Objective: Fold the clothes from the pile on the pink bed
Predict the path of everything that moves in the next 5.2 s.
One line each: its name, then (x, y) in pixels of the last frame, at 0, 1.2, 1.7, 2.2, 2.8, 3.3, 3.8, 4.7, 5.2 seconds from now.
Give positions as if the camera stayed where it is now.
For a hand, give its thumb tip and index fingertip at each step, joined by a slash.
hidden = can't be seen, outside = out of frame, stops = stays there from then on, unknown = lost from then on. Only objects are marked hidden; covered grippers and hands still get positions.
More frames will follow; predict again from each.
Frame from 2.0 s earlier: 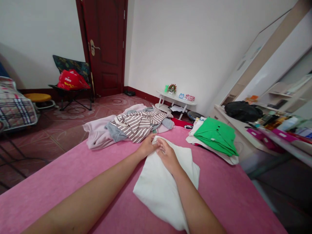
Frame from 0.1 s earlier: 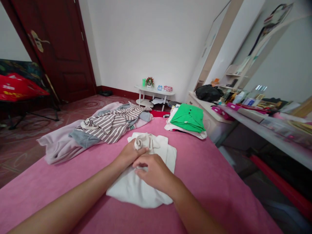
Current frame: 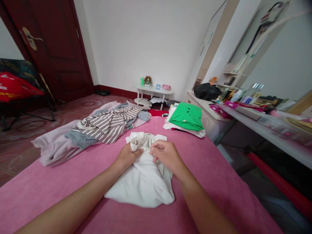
white garment: (143, 173) (147, 169) (167, 111) (149, 141) (148, 138) (144, 171) (150, 169) (148, 165) (147, 166)
left hand: (145, 149)/(144, 145) (137, 142)/(129, 130) (140, 104)/(128, 83) (125, 143)/(134, 144) (137, 148)/(135, 141) (123, 170)/(121, 172) (135, 136)/(130, 141) (130, 131)/(129, 129) (136, 139)/(135, 134)
right hand: (154, 151)/(150, 152) (166, 147)/(173, 141) unknown

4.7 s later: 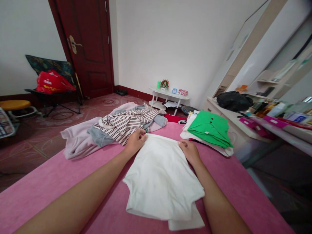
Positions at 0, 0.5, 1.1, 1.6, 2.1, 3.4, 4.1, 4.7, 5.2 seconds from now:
white garment: (162, 178) (162, 180) (164, 185) (166, 188) (164, 186) (162, 183) (159, 189) stops
left hand: (147, 136)/(146, 133) (153, 146)/(152, 139) (154, 157)/(152, 154) (170, 175)/(173, 171) (167, 152)/(168, 149) (167, 156)/(167, 148) (171, 172)/(168, 147) (165, 155)/(161, 141) (150, 172)/(143, 153)
right hand: (180, 143)/(179, 144) (178, 154)/(181, 155) (181, 148)/(183, 153) (174, 149)/(174, 152) (178, 146)/(175, 147) (146, 230)/(146, 217) (171, 181)/(172, 176) (170, 161)/(175, 149) (182, 173)/(185, 162)

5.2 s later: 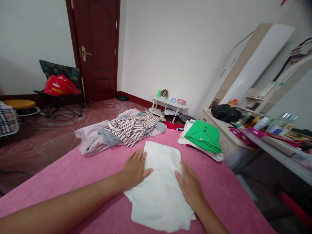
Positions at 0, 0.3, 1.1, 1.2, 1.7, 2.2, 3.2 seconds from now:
white garment: (161, 186) (161, 187) (170, 185) (169, 182) (167, 171) (174, 169) hidden
left hand: (152, 169)/(146, 153) (142, 175)/(144, 157) (181, 162)/(180, 165) (182, 164)/(179, 166) (151, 143)/(153, 138) (155, 146)/(155, 139) (161, 152)/(159, 143)
right hand: (178, 172)/(182, 163) (182, 174)/(186, 165) (167, 180)/(176, 160) (167, 181)/(173, 163) (170, 179)/(172, 163) (179, 173)/(181, 159) unknown

